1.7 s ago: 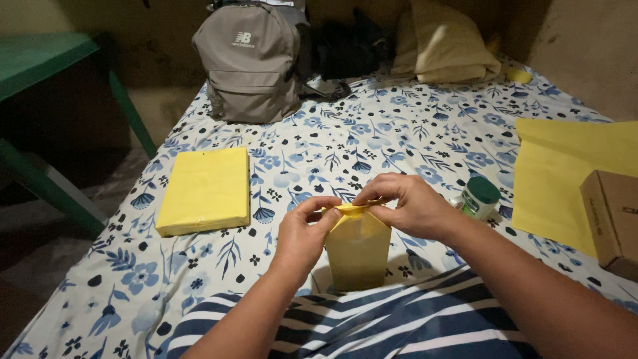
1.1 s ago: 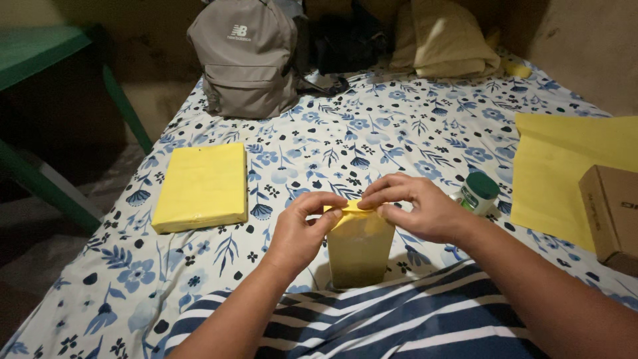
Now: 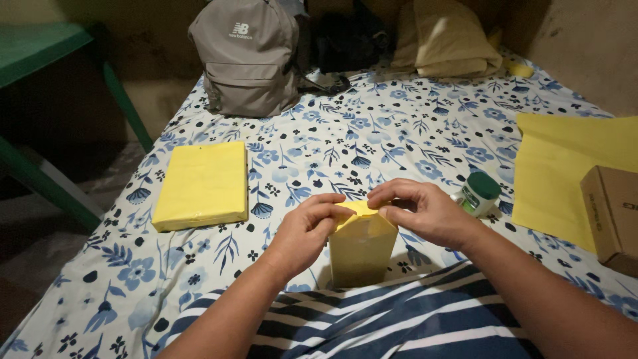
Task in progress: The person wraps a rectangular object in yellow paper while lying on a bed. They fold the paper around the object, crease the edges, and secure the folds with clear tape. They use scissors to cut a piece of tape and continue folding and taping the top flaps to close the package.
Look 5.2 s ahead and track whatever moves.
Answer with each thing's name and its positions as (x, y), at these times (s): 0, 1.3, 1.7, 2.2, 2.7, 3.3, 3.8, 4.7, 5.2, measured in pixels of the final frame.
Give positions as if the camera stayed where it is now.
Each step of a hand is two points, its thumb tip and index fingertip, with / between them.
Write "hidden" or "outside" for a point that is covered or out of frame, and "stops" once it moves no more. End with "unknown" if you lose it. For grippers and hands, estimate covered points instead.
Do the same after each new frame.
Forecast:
left hand: (333, 221)/(351, 218) (347, 192)/(350, 189) (345, 189)/(349, 189) (344, 186)/(349, 182) (349, 182)/(353, 184) stops
right hand: (386, 213)/(370, 209) (374, 188)/(366, 184) (371, 189)/(364, 182) (374, 187)/(367, 181) (371, 186)/(364, 180) (371, 186)/(366, 179) (371, 182)/(361, 179) stops

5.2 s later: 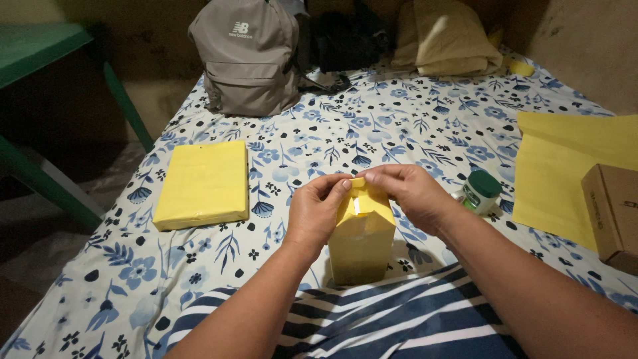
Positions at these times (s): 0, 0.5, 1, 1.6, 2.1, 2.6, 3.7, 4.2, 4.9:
left hand: (349, 182)/(353, 181) (349, 181)/(353, 180) (354, 179)/(355, 179) (355, 178)/(355, 179) (354, 180)/(354, 181) (349, 181)/(350, 179) (352, 182)/(349, 176) (342, 205)/(344, 193) (335, 219)/(346, 213)
right hand: (369, 176)/(358, 180) (367, 177)/(359, 182) (369, 175)/(359, 181) (366, 178)/(358, 178) (365, 176)/(359, 180) (368, 172)/(360, 178) (362, 183)/(357, 182) (377, 201)/(363, 195) (378, 219)/(363, 211)

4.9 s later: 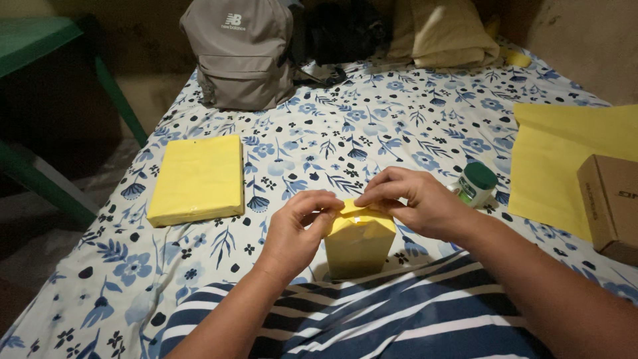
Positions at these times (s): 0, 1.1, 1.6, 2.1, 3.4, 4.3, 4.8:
roll of clear tape: (453, 189) (453, 189) (453, 189) (453, 189) (453, 189) (444, 190) (424, 191)
blue-handled scissors: hidden hidden hidden (465, 225) (465, 225) (465, 225) (433, 215)
left hand: (330, 213)/(341, 206) (332, 215)/(345, 209) (345, 212)/(345, 208) (346, 210)/(350, 204) (346, 197)/(356, 197) (342, 202)/(350, 200) (350, 205)/(370, 189)
right hand: (373, 212)/(358, 205) (390, 223)/(366, 218) (392, 219)/(375, 208) (390, 216)/(374, 206) (464, 191)/(463, 177) (451, 199)/(444, 188) (426, 195)/(417, 185)

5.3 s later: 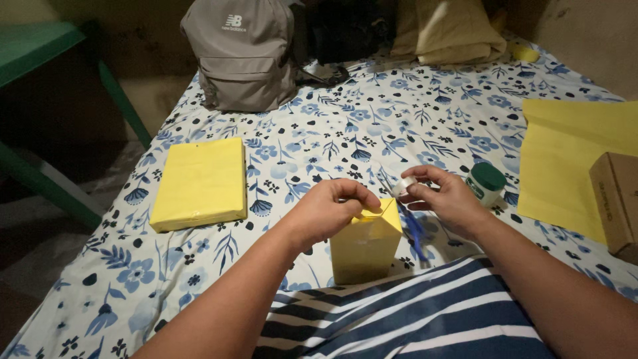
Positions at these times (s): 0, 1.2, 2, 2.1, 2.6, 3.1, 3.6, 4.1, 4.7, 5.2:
roll of clear tape: (404, 186) (380, 165) (377, 160) (376, 160) (397, 161) (392, 168) (377, 169) (395, 152) (366, 170) (362, 174)
blue-handled scissors: (410, 221) (359, 179) (359, 175) (358, 175) (358, 178) hidden hidden hidden hidden hidden
left hand: (356, 211)/(375, 210) (380, 189)/(363, 182) (371, 181)/(368, 184) (371, 183)/(368, 185) (370, 184)/(366, 186) (364, 180)/(365, 187) (366, 184)/(364, 183) (369, 194)/(360, 184) (350, 182)/(348, 170) (347, 187)/(350, 168)
right hand: (411, 187)/(402, 178) (386, 163)/(374, 153) (390, 162)/(371, 144) (388, 159)/(372, 143) (395, 160)/(385, 149) (385, 170)/(377, 170) (369, 171)/(365, 171) (390, 152)/(382, 152) (366, 165)/(364, 159) (361, 171)/(362, 166)

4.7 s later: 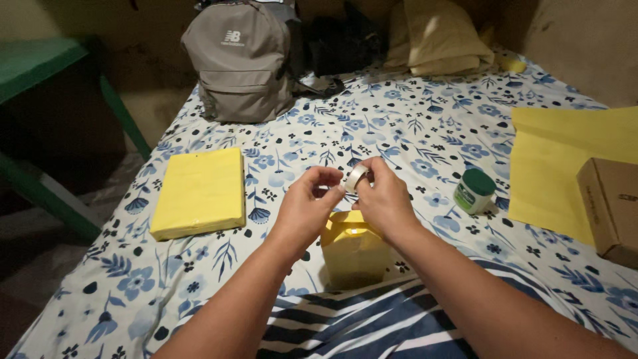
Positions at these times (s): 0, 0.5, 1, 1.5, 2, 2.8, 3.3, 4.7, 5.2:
roll of clear tape: (356, 178) (353, 180) (351, 182) (350, 183) (348, 188) (360, 181) (377, 179) (385, 182) (373, 183)
left hand: (343, 191)/(341, 179) (340, 195)/(343, 177) (338, 193)/(339, 185) (338, 189)/(337, 183) (335, 192)/(336, 187) (349, 177)/(351, 170) (365, 167)/(365, 166) (368, 178)/(362, 185) (351, 176)/(355, 177)
right hand: (358, 174)/(356, 169) (354, 180)/(354, 175) (351, 181)/(353, 178) (351, 182)/(353, 179) (350, 184)/(349, 176) (362, 178)/(355, 183) (378, 178)/(377, 177) (383, 177)/(378, 175) (380, 166)/(380, 179)

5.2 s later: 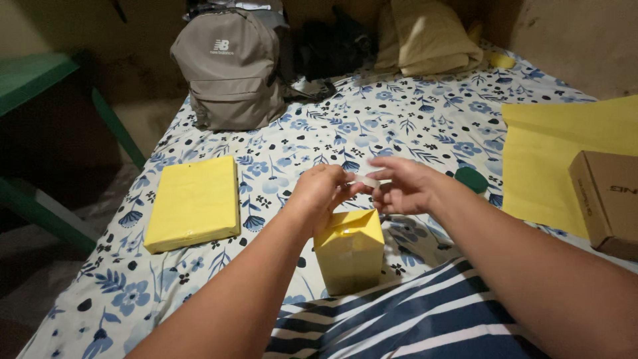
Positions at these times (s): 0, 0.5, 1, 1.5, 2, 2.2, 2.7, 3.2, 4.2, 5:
roll of clear tape: (366, 182) (351, 191) (350, 190) (343, 186) (344, 185) (345, 188) (349, 191) (357, 197) (385, 185) (390, 183)
blue-handled scissors: hidden (383, 221) (370, 207) (373, 210) (397, 218) (396, 216) (408, 203) (398, 167) (408, 155) (402, 154)
left hand: (344, 175)/(348, 176) (339, 173)/(345, 173) (340, 173)/(344, 173) (341, 172)/(342, 173) (343, 169)/(344, 169) (345, 169)/(343, 169) (350, 168)/(349, 169) (355, 169)/(353, 168) (348, 171)/(353, 173) (359, 161)/(360, 160)
right hand: (373, 164)/(374, 177) (387, 253)/(375, 236) (377, 248)/(369, 236) (364, 232)/(380, 227) (410, 220)/(423, 208) (397, 237)/(423, 225) (420, 202)/(414, 210) (378, 197)/(368, 187) (392, 185)/(399, 173) (394, 184)/(397, 171)

